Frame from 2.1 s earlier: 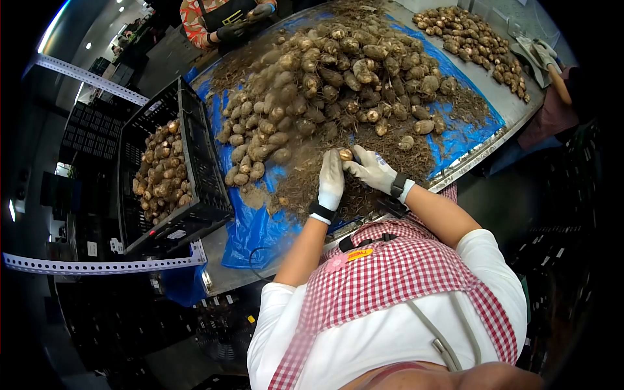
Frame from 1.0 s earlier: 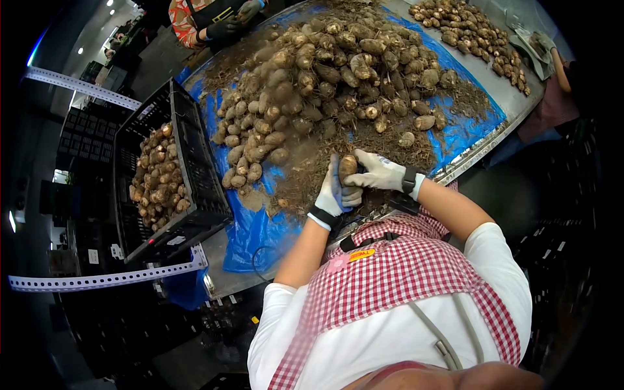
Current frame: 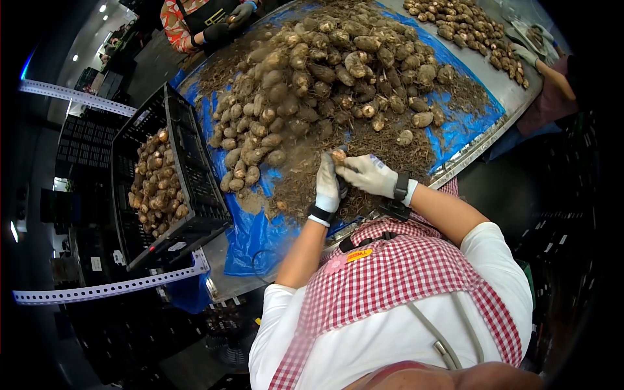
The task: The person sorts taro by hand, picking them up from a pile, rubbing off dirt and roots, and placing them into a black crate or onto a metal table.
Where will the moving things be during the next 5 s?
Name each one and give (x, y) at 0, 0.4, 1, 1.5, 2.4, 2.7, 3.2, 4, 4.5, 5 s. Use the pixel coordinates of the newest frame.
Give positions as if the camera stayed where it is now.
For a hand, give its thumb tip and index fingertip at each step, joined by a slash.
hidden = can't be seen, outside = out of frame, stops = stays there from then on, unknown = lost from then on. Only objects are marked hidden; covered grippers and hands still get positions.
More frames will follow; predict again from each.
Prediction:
brown taro corm: (338, 158) (338, 161) (354, 159) (357, 159) (357, 167) (356, 163) (361, 162) (464, 82) hidden hidden
round brown taro corm: (404, 137) (404, 137) (404, 137) (404, 137) (404, 137) (404, 137) (404, 137) (404, 137) (399, 133) (372, 139)
left hand: (321, 158)/(340, 150) (322, 150)/(350, 143) (353, 156)/(347, 153) (343, 154)/(342, 152) (336, 152)/(345, 154) (358, 158)/(352, 149) (359, 160)/(354, 151) (349, 146)/(353, 144) (353, 143)/(357, 145) (352, 136)/(348, 141)
right hand: (342, 175)/(350, 178) (362, 158)/(364, 154) (358, 136)/(357, 155) (363, 140)/(361, 151) (358, 182)/(356, 153) (361, 177)/(353, 149) (365, 175)/(359, 147) (467, 78)/(459, 78) (400, 144)/(398, 128) (355, 131)/(353, 145)

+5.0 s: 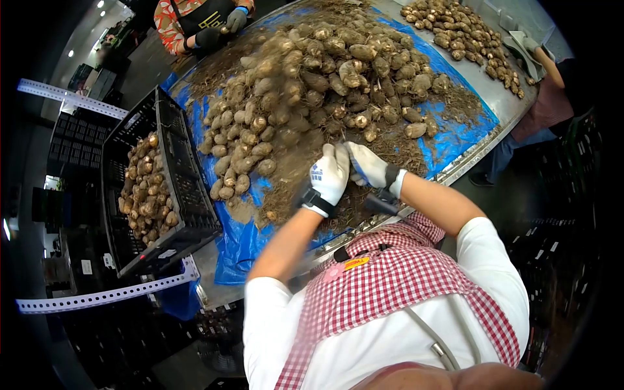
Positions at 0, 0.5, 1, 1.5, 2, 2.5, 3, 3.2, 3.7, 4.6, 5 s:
round brown taro corm: (364, 150) (331, 159) (334, 159) (342, 158) (347, 157) (351, 158) (350, 158) (347, 158) (337, 153) (357, 160) (358, 162)
left hand: (344, 148)/(339, 153) (320, 148)/(331, 162) (328, 155)/(326, 146) (334, 154)/(332, 144) (315, 150)/(313, 150) (337, 152)/(339, 152) (327, 151)/(326, 150) (339, 153)/(340, 151) (314, 157)/(328, 150) (323, 154)/(321, 146) (340, 170)/(342, 164)
right hand: (347, 143)/(344, 157) (337, 148)/(335, 145) (333, 169)/(334, 155) (340, 172)/(343, 150) (350, 172)/(345, 143) (341, 165)/(348, 161) (350, 167)/(344, 142) (347, 166)/(342, 142) (349, 142)/(345, 136) (357, 172)/(354, 151) (358, 175)/(355, 160)

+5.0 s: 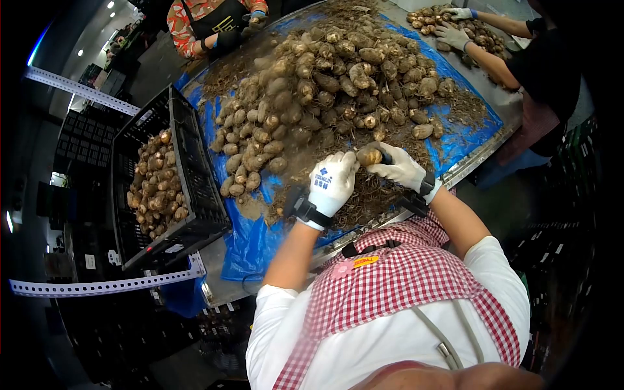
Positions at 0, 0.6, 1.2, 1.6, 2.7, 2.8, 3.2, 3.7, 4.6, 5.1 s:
round brown taro corm: (369, 157) (368, 161) (369, 166) (370, 164) (377, 168) (377, 162) (378, 161) hidden hidden hidden
oblong brown taro corm: (422, 131) (422, 131) (422, 131) (422, 131) (422, 131) (422, 131) (422, 131) (422, 131) (373, 155) hidden
left hand: (351, 164)/(353, 159) (355, 160)/(356, 160) (357, 152)/(352, 156) (351, 154)/(358, 154) (361, 157)/(361, 166) (343, 150)/(343, 164) (381, 168)/(370, 149) (346, 157)/(343, 147) (350, 144)/(366, 146) (352, 156)/(343, 158)
right hand: (369, 169)/(365, 156) (369, 175)/(364, 145) (365, 178)/(368, 157) (369, 177)/(369, 151) (376, 176)/(374, 156) (382, 161)/(374, 157) (389, 146)/(373, 162) (462, 88)/(455, 95) (373, 156)/(379, 144) (351, 149)/(354, 167)

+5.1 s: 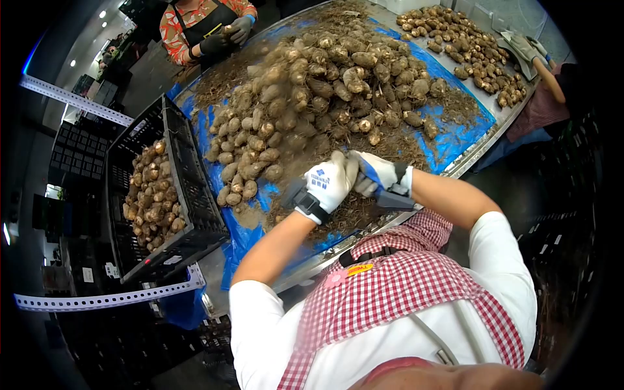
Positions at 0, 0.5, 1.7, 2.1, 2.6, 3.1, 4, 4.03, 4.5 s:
oblong brown taro corm: hidden hidden (335, 168) (348, 178) (331, 172) (325, 174) (335, 173) stops
left hand: (350, 160)/(340, 163) (338, 155)/(336, 165) (317, 164)/(336, 169) (335, 164)/(344, 176) (314, 165)/(336, 171) (311, 166)/(339, 166) (317, 167)/(342, 162) (313, 167)/(343, 162) (318, 164)/(346, 159)
right hand: (348, 153)/(351, 171) (344, 162)/(345, 168) (342, 176)/(350, 180) (347, 177)/(344, 165) (347, 174)/(348, 171) (357, 172)/(365, 172) (347, 180)/(348, 180) (349, 179)/(350, 179) (343, 181)/(347, 181)

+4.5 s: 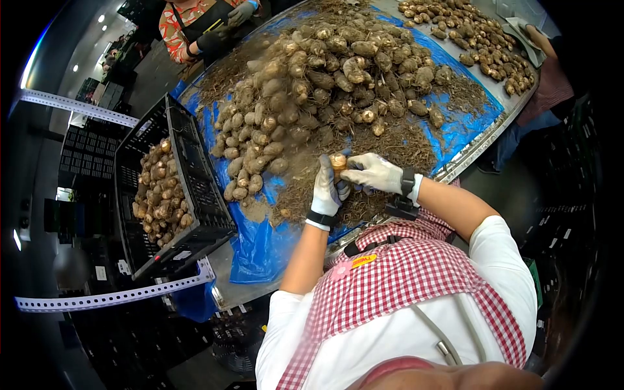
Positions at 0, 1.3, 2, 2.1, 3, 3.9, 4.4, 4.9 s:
oblong brown taro corm: (338, 166) (340, 174) (336, 173) (343, 173) (336, 157) (405, 114) hidden hidden
left hand: (318, 158)/(348, 151) (318, 158)/(348, 159) (317, 160)/(346, 155) (327, 161)/(346, 154) (313, 148)/(333, 141) (319, 134)/(315, 136) (278, 123)/(256, 122) (322, 151)/(335, 161)
right hand: (344, 174)/(349, 174) (354, 170)/(355, 170) (361, 169)/(366, 169) (354, 166)/(360, 165) (369, 170)/(378, 166) (402, 113)/(400, 111) (411, 53)/(405, 57) (336, 150)/(338, 150)

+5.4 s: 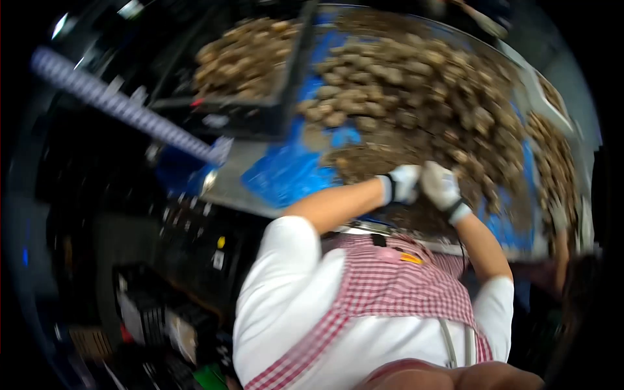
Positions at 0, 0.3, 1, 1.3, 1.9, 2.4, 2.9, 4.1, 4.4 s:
brown taro corm with pale tip: hidden (422, 176) (432, 174) (426, 172) (440, 172) (424, 175) (425, 183) (421, 172) (433, 178)
left hand: (426, 175)/(423, 176) (424, 155)/(419, 155) (421, 159)/(424, 166) (420, 159)/(428, 174) (445, 165)/(439, 163) (420, 163)/(416, 177) (425, 170)/(423, 196) (412, 167)/(425, 182) (425, 175)/(426, 176)
right hand: (426, 167)/(427, 171) (433, 161)/(420, 174) (430, 181)/(425, 178) (439, 186)/(443, 185) (435, 186)/(439, 188) (429, 198)/(432, 196) (429, 194)/(437, 176) (441, 189)/(438, 188) (432, 192)/(433, 188)

